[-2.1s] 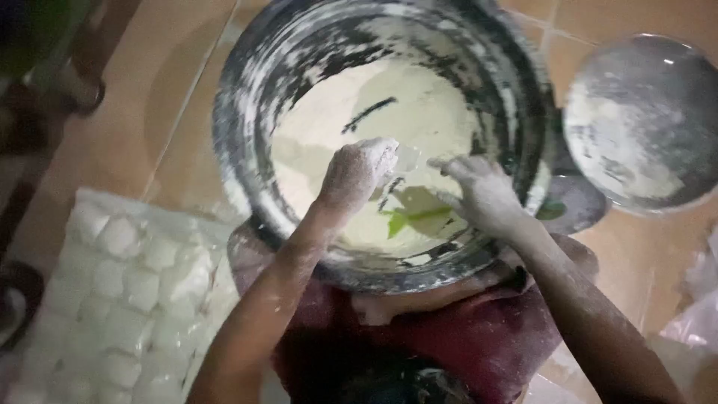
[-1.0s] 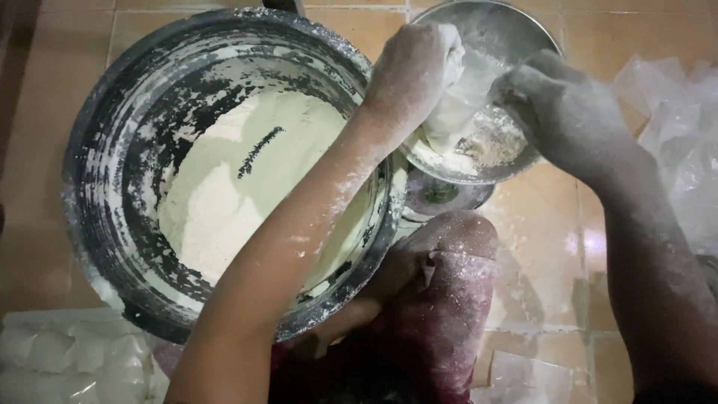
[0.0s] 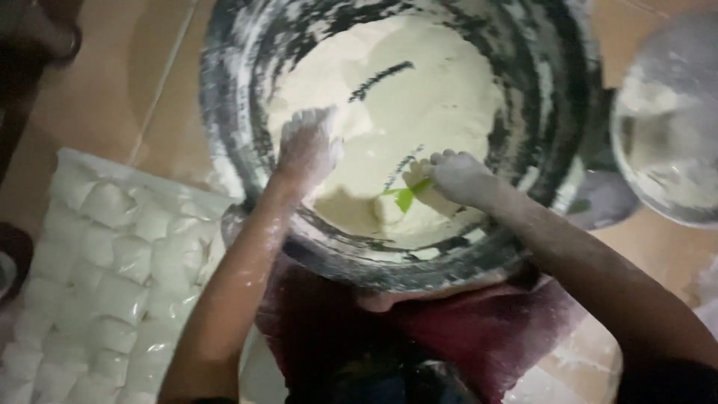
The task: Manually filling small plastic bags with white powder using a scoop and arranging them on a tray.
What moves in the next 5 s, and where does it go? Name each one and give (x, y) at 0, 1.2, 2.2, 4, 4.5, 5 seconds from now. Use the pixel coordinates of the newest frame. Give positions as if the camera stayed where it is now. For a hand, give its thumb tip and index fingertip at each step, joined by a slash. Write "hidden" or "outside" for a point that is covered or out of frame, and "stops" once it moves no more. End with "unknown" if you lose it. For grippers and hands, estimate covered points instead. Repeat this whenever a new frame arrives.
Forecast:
green plastic scoop: (404, 198) outside (478, 173) (364, 170) stops
small clear plastic bag: (679, 151) (663, 120) (679, 109) (316, 186) (247, 338) outside
left hand: (341, 140)/(336, 112) (625, 81)/(644, 20) (683, 16)/(684, 10) (308, 187)/(310, 161) (257, 317)/(255, 322) outside
right hand: (439, 185)/(439, 180) outside (606, 201)/(591, 180) unknown

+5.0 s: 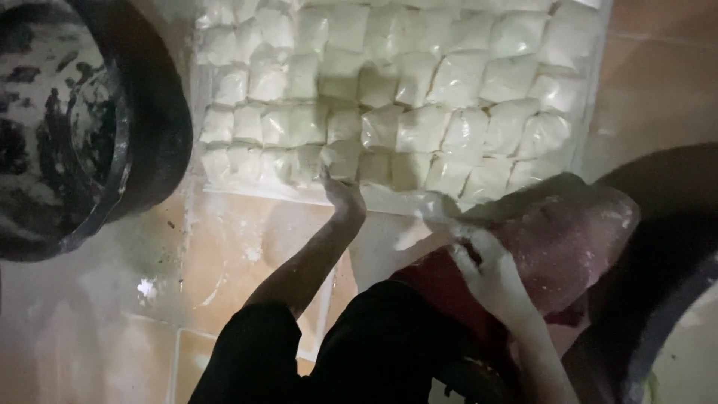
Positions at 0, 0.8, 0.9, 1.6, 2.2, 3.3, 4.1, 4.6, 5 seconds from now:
green plastic scoop: (655, 264) (655, 264) (655, 264) (655, 264) (655, 264) (641, 314) outside (666, 310) (598, 256)
left hand: (324, 167)/(325, 168) outside outside outside outside outside outside outside outside
right hand: (447, 246)/(451, 237) outside outside outside outside outside outside outside (670, 313)/(668, 292)

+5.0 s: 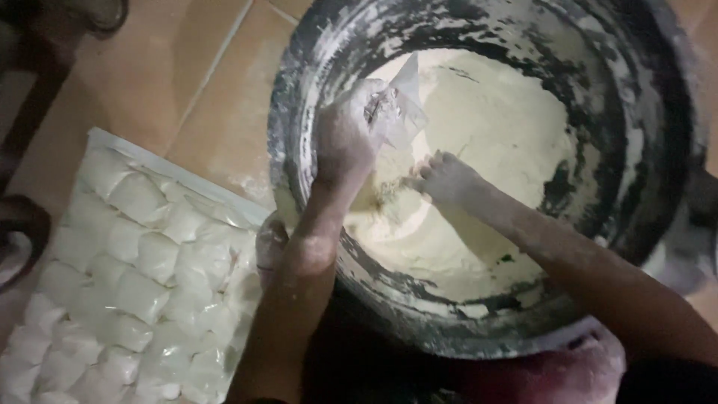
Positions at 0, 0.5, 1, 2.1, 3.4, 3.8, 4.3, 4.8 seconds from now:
green plastic scoop: (399, 189) (548, 173) (486, 221) hidden (529, 219) (519, 221) (509, 222) (456, 217)
small clear plastic bag: (401, 107) (432, 149) (437, 174) hidden (456, 191) (454, 192) (462, 178) (439, 206)
left hand: (391, 103)/(387, 91) (437, 147)/(434, 143) (445, 177)/(441, 175) (446, 175)/(450, 186) (456, 192)/(452, 202) (472, 207)/(465, 233) (448, 178)/(447, 185) (444, 183)/(440, 191)
right hand: (433, 196)/(419, 186) (537, 201)/(546, 207) (530, 250)/(519, 240) (471, 197)/(477, 196) (554, 273)/(557, 251) (506, 222)/(497, 222) (562, 253)/(566, 247) (495, 230)/(492, 235)

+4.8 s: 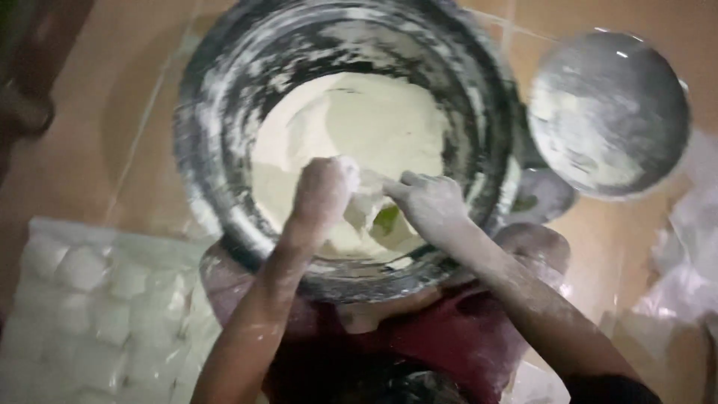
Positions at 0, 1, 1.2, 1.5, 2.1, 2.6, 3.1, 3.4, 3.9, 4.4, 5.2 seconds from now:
green plastic scoop: (386, 218) (386, 218) (386, 218) (386, 218) (390, 225) (378, 225) (490, 161) (681, 91) (635, 93) (377, 208) (402, 225)
small clear plastic bag: (367, 200) (594, 124) (575, 132) (573, 131) (591, 139) (591, 139) (591, 139) (590, 133) (595, 132) (607, 120) (593, 103)
left hand: (351, 169)/(352, 178) (640, 69)/(627, 96) (609, 88)/(603, 90) (565, 92)/(553, 81) (325, 170)/(330, 158) (335, 168)/(337, 159) (401, 149)/(408, 114) (560, 93)/(573, 56) (609, 63)/(590, 44) (592, 42)/(617, 1) (586, 54)/(582, 65)
right hand: (399, 195)/(399, 200) (689, 118)/(681, 120) (652, 144)/(652, 132) (644, 149)/(655, 115) (410, 213)/(410, 206) (392, 213)/(402, 213) (542, 190)/(543, 172) outside outside (441, 220)/(444, 205) (613, 123)/(620, 130)

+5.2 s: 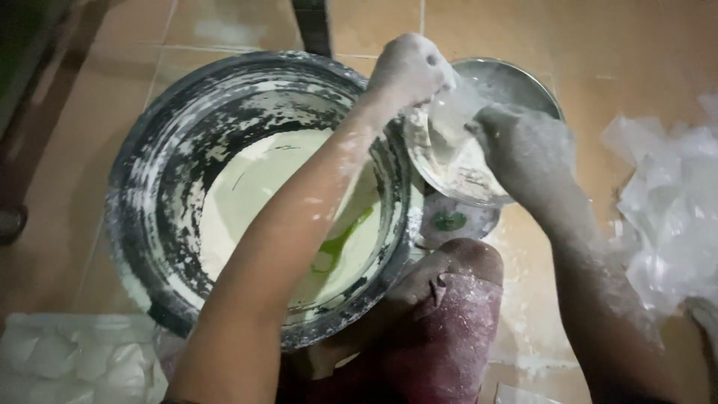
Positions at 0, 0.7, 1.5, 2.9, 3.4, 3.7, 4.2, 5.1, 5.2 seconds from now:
small clear plastic bag: (454, 114) (248, 221) outside hidden hidden hidden hidden hidden hidden
small clear plastic bag: hidden hidden hidden hidden outside outside (531, 309) (355, 314) (350, 313)
left hand: (440, 76)/(441, 85) (240, 241)/(258, 222) outside outside/(292, 399) (564, 357)/(574, 337) (558, 353)/(567, 336) (534, 372)/(517, 288) (324, 300)/(329, 292) (323, 301)/(325, 288)
right hand: (474, 127)/(485, 132) (282, 224)/(274, 211) outside (476, 370)/(471, 358) outside outside (563, 299)/(561, 292) (370, 293)/(368, 290) (368, 287)/(374, 294)

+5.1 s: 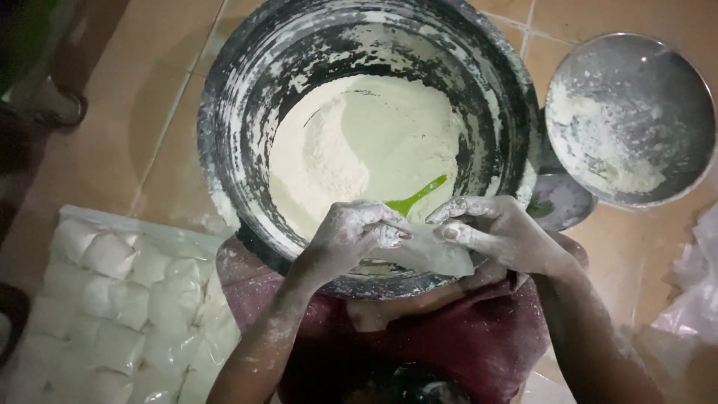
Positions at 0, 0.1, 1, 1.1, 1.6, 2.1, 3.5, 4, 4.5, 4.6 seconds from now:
green plastic scoop: (411, 201) (411, 201) (411, 201) (411, 201) (396, 211) (412, 194) (390, 199) (404, 196) (416, 193) (385, 201)
small clear plastic bag: (429, 249) (423, 247) (366, 204) (366, 189) (344, 148) (340, 130) (363, 191) (371, 185) (379, 181) (370, 179)
left hand: (391, 231)/(395, 225) (389, 232)/(392, 220) (351, 198)/(351, 195) (354, 198)/(348, 195) (338, 148)/(337, 155) (336, 143)/(336, 145) (367, 188)/(370, 189) (361, 163)/(366, 176) (366, 174)/(370, 180) (363, 173)/(366, 179)
right hand: (445, 233)/(439, 231) (442, 227)/(444, 236) (391, 197)/(398, 194) (399, 195)/(404, 189) (415, 196)/(420, 185) (444, 187)/(433, 188) (406, 206)/(415, 207) (390, 182)/(391, 189) (445, 184)/(457, 185) (410, 201)/(420, 198)

